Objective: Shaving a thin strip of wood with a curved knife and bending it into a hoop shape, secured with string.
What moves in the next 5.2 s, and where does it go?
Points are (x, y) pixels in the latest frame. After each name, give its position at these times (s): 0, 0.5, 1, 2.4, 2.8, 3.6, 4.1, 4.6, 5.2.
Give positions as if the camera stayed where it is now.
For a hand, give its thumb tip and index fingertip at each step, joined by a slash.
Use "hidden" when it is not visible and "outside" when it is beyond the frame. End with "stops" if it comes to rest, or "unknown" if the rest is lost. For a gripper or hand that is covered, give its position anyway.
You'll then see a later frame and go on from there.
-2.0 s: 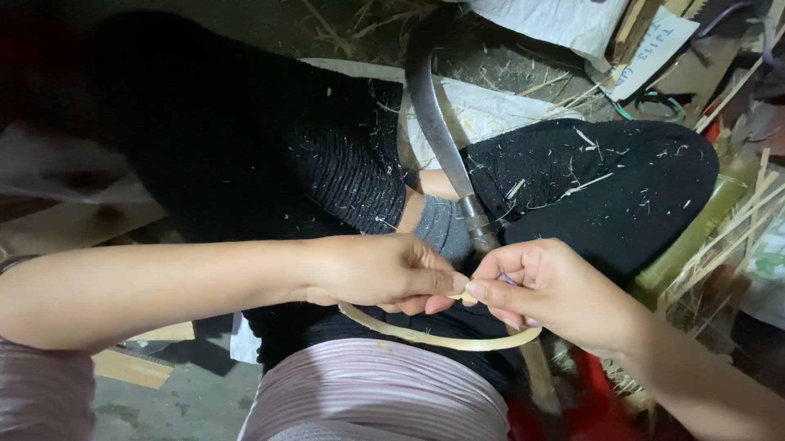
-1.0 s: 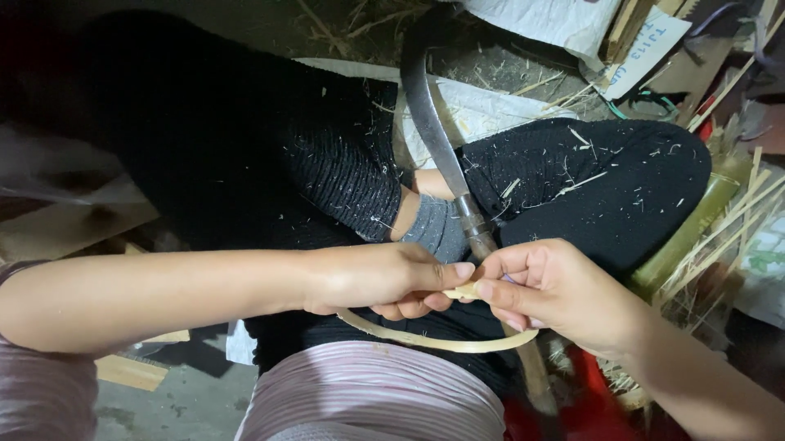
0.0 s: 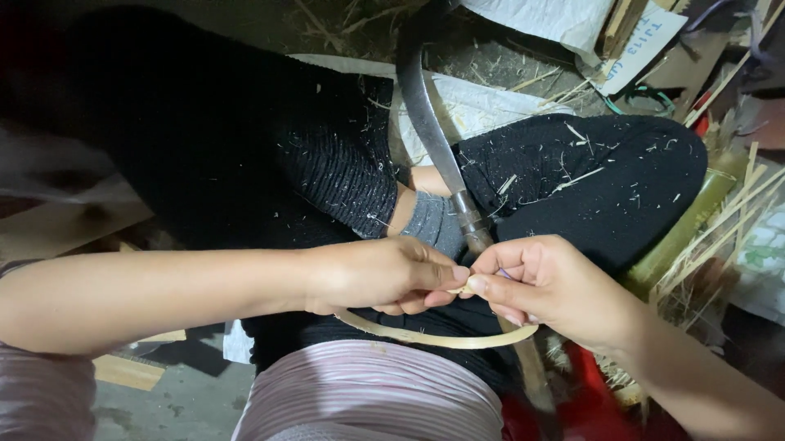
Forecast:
thin wooden strip hoop: (435, 318) (434, 316) (431, 308) (426, 308) (423, 304) (420, 302) (421, 307) stops
purple string: (503, 274) (543, 259) (600, 237) hidden (460, 150) (536, 156) (460, 238) (471, 236) (492, 235)
left hand: (462, 274)/(430, 306) (457, 275)/(421, 302) (454, 258)/(423, 291) (459, 259)/(425, 288) (449, 261)/(415, 285) (449, 251)/(421, 282) (455, 255)/(420, 285) stops
right hand: (479, 289)/(470, 296) (475, 285)/(464, 291) (601, 247)/(568, 217) (490, 239)/(470, 188) (475, 189)/(472, 168) (485, 274)/(500, 239) (474, 289)/(471, 294) (474, 298)/(472, 298) (458, 314)/(456, 296)

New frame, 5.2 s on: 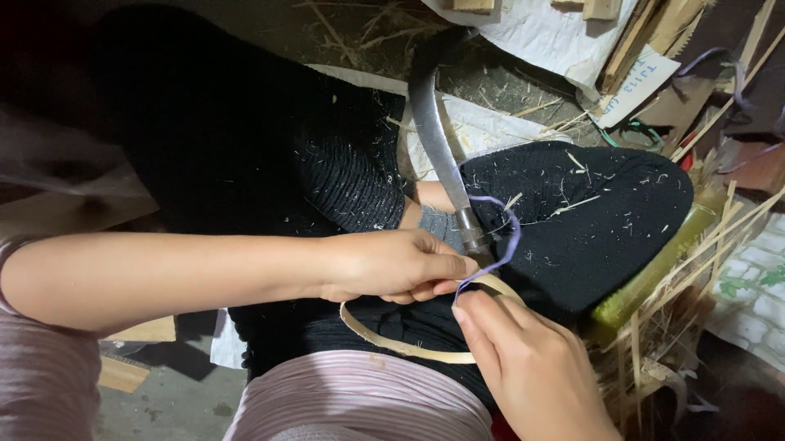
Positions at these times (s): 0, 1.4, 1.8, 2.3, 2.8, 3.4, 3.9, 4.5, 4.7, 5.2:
purple string: (505, 251) (511, 246) (523, 272) (517, 284) (502, 264) (509, 285) (473, 296) (463, 300) (461, 297) (474, 309)
left hand: (471, 269)/(435, 296) (481, 274)/(440, 304) (480, 275)/(443, 304) (483, 279)/(442, 306) (484, 274)/(442, 305) (481, 267)/(445, 301) (474, 264)/(445, 299) (471, 264)/(445, 299) (472, 266)/(442, 301) (475, 278)/(432, 315)
right hand: (469, 325)/(468, 308) (511, 249)/(516, 220) (496, 275)/(507, 241) (515, 267)/(538, 245) (502, 286)/(528, 256) (503, 285)/(543, 267) (459, 324)/(495, 310) (444, 352)/(447, 333) (566, 355)/(566, 365) (478, 336)/(470, 372)

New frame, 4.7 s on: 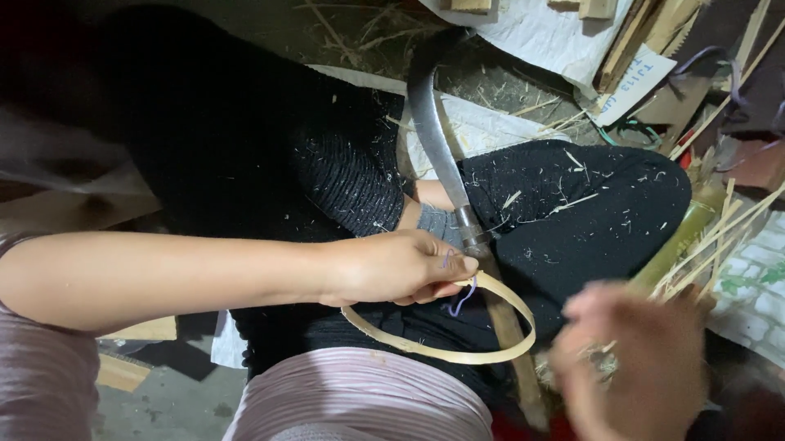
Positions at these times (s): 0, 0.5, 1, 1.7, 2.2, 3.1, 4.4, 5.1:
thin wooden strip hoop: (439, 318) (445, 327) (451, 333) (443, 325) (436, 330) (434, 332) (461, 336) (439, 304)
purple string: (464, 296) (476, 308) (456, 321) (471, 302) (471, 308) (483, 308) (446, 303) (455, 283)
left hand: (474, 265)/(445, 300) (478, 277)/(435, 314) (482, 288)/(440, 334) (477, 274)/(442, 310) (469, 294)/(442, 319) (466, 300)/(438, 332) (467, 310)/(417, 338) (448, 262)/(417, 289)
right hand: (568, 354)/(569, 363) (481, 335)/(472, 371) (446, 333)/(447, 343) (506, 255)/(501, 296) (468, 323)/(479, 332) (450, 368)/(464, 349) (453, 314)/(426, 333) (472, 232)/(466, 245)

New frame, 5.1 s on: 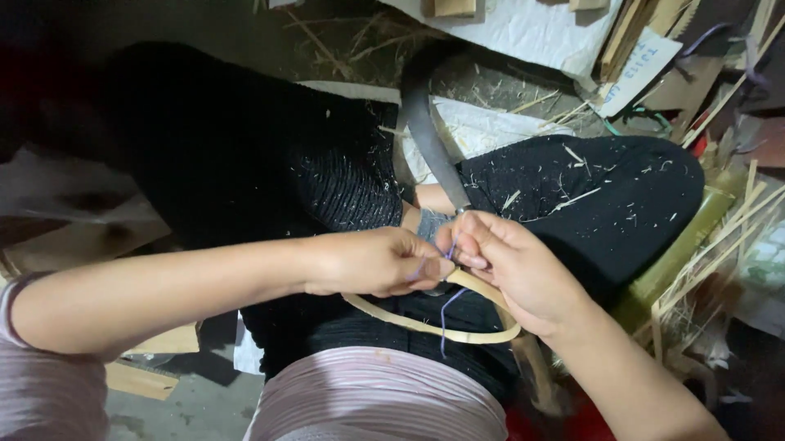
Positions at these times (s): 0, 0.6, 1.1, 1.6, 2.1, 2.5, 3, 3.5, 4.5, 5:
thin wooden strip hoop: (433, 306) (431, 312) (431, 310) (425, 296) (434, 314) (445, 325) (441, 325) (441, 324) (440, 314) (440, 311)
purple string: (450, 284) (448, 287) (455, 289) (437, 277) (439, 300) (434, 291) (458, 287) (473, 293) (461, 287) (457, 283)
left hand: (441, 264)/(410, 293) (445, 276)/(410, 300) (455, 265)/(446, 294) (446, 258)/(418, 288) (444, 283)/(430, 311) (448, 302)/(426, 333) (448, 299)/(415, 322) (458, 292)/(430, 322) (446, 275)/(450, 272) (445, 257)/(435, 269)
right hand: (466, 233)/(459, 246) (472, 204)/(476, 254) (453, 309)/(455, 309) (417, 332)/(426, 319) (502, 261)/(484, 252) (446, 288)/(425, 308) (467, 270)/(457, 255) (476, 321)/(468, 289) (474, 303)/(475, 293) (471, 302)/(474, 292)

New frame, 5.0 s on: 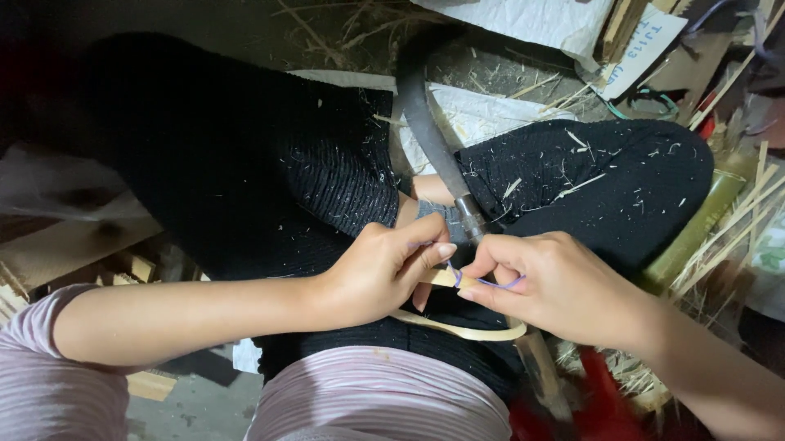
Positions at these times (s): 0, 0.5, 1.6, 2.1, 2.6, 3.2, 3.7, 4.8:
thin wooden strip hoop: (444, 306) (448, 303) (440, 301) (438, 296) (437, 294) (439, 292) (436, 292) (438, 299)
left hand: (448, 251)/(437, 264) (451, 256)/(449, 201) (431, 269)/(444, 262) (417, 271)/(430, 269) (398, 257)/(438, 255) (435, 287)/(434, 271) (433, 286)/(421, 241) (435, 305)/(421, 310)

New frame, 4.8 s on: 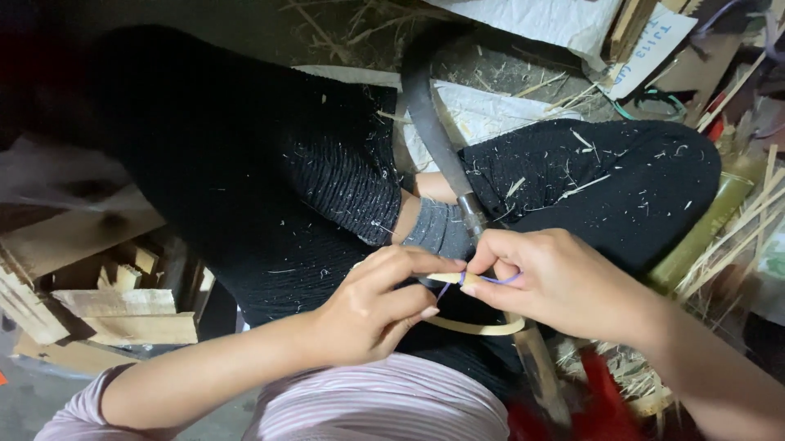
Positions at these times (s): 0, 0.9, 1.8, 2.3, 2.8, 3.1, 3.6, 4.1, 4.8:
purple string: (464, 279) (463, 265) (493, 269) (450, 266) (446, 266) (451, 266) (453, 267) (448, 263) (450, 270)
left hand: (436, 308)/(422, 313) (452, 310)/(442, 311) (449, 285)/(436, 297) (448, 238)/(444, 250) (444, 245)/(438, 258) (449, 245)/(443, 258) (454, 246)/(447, 261) (443, 242)/(439, 253) (452, 245)/(445, 266)
right hand: (480, 294)/(486, 286) (475, 276)/(483, 272) (466, 282)/(468, 274) (465, 280)/(466, 274) (494, 264)/(504, 270) (485, 251)/(494, 257) (472, 237)/(482, 241) (480, 262)/(491, 269) (448, 266)/(428, 265)

